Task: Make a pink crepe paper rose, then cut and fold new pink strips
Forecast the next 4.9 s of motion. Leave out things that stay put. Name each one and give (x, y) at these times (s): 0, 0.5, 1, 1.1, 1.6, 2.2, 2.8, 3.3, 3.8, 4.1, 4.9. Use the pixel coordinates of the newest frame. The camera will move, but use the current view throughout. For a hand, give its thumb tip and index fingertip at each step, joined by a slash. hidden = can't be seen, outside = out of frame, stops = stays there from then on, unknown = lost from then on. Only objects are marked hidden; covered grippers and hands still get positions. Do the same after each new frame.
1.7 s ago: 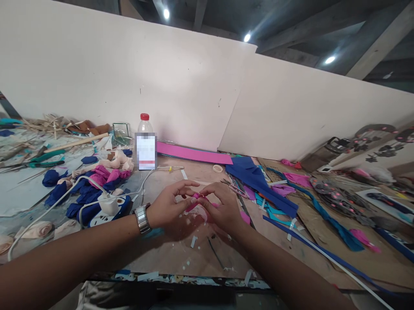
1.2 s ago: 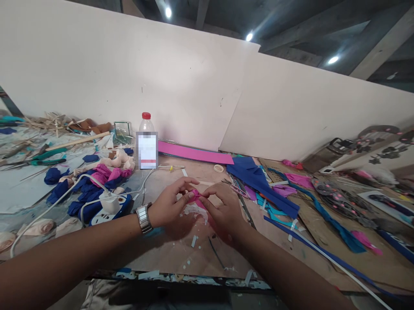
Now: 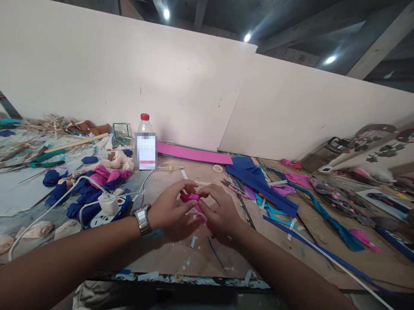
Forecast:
left hand: (196, 201)/(199, 189) (196, 199)/(198, 188) (195, 193)/(197, 192) (195, 194)/(197, 192) (195, 196)/(198, 194) (196, 195)/(197, 191) (197, 200)/(199, 198) (197, 199)/(198, 195) (198, 199)/(200, 195) (195, 195)/(198, 192) (198, 198)/(203, 194)
right hand: (199, 200)/(196, 197) (197, 201)/(193, 196) (198, 198)/(199, 199) (198, 198)/(199, 200) (199, 199)/(201, 201) (199, 198)/(199, 199) (202, 199)/(203, 205) (200, 200)/(201, 202) stops

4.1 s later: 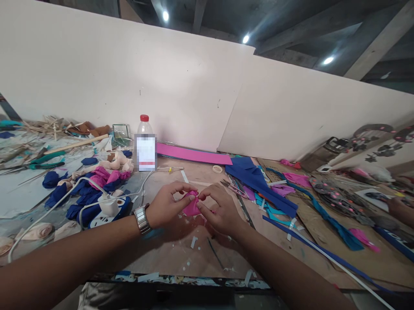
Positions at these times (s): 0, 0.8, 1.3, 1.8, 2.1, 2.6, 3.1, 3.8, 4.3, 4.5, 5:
pink crepe paper strip (rose): (192, 205) (195, 205) (194, 202) (194, 202) (195, 203) (199, 191) (201, 191) (195, 203) (194, 205) (194, 204) (191, 208)
left hand: (195, 195)/(197, 192) (198, 199)/(203, 195) (198, 196)/(196, 194) (199, 197)/(196, 193) (199, 198)/(196, 188) (193, 185)/(186, 192) (194, 187)/(188, 192) (198, 199)/(196, 192) (199, 198)/(196, 196) (199, 198)/(196, 197) (195, 197)/(193, 197)
right hand: (199, 202)/(200, 202) (198, 198)/(200, 201) (198, 199)/(199, 200) (199, 200)/(192, 190) (199, 200)/(191, 195) (207, 192)/(205, 188) (210, 190)/(208, 186) (198, 198)/(191, 192) (200, 200)/(194, 190) stops

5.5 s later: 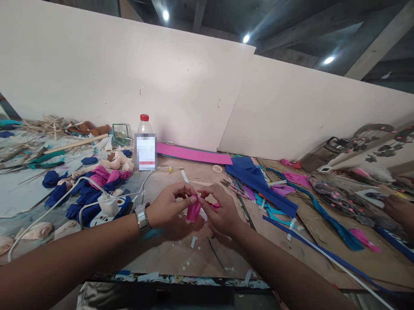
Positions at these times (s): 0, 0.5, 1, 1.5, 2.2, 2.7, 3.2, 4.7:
pink crepe paper strip (rose): (193, 208) (195, 208) (194, 207) (197, 198) (198, 199) (197, 199) (198, 208) (195, 205)
left hand: (199, 198)/(197, 198) (199, 200)/(198, 190) (198, 201)/(201, 182) (198, 204)/(200, 188) (194, 204)/(199, 191) (196, 202)/(199, 191) (198, 199)/(198, 201) (197, 196)/(200, 201)
right hand: (201, 199)/(197, 192) (198, 199)/(195, 189) (196, 200)/(190, 196) (203, 194)/(200, 192) (205, 192)/(205, 191) (202, 194)/(202, 193) (196, 204)/(199, 201) (197, 202)/(202, 204)

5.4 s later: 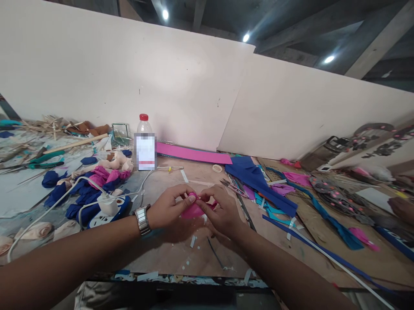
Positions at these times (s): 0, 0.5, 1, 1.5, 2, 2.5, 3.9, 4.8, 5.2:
left hand: (196, 196)/(198, 200) (199, 200)/(199, 205) (191, 211)/(193, 208) (193, 209)/(191, 207) (195, 207)/(200, 197) (196, 200)/(199, 197) (194, 194)/(197, 193) (194, 202)/(205, 184) (195, 208)/(203, 185)
right hand: (197, 200)/(199, 200) (198, 201)/(192, 195) (199, 199)/(196, 196) (200, 196)/(200, 194) (198, 198)/(201, 198) (196, 201)/(199, 197) (198, 199)/(199, 200) (195, 203)/(190, 197) (198, 199)/(196, 197)

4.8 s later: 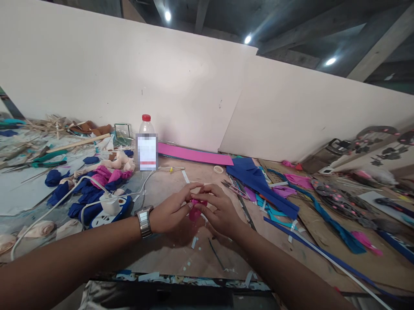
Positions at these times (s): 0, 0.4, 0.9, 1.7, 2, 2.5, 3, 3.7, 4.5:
pink crepe paper strip (rose): (195, 208) (197, 204) (195, 203) (197, 202) (199, 205) (197, 210) (196, 208) (196, 205) (198, 201)
left hand: (196, 203)/(206, 185) (196, 209)/(204, 186) (193, 212)/(205, 190) (201, 206)/(203, 192) (203, 207)/(203, 202) (201, 206)/(205, 204) (200, 197)/(198, 198) (199, 197)/(197, 192) (200, 198)/(198, 193)
right hand: (196, 204)/(191, 198) (199, 200)/(197, 198) (198, 202)/(195, 196) (194, 204)/(198, 201) (195, 206)/(202, 203) (197, 211)/(205, 208) (199, 204)/(202, 204) (200, 199)/(203, 204) (199, 199)/(200, 201)

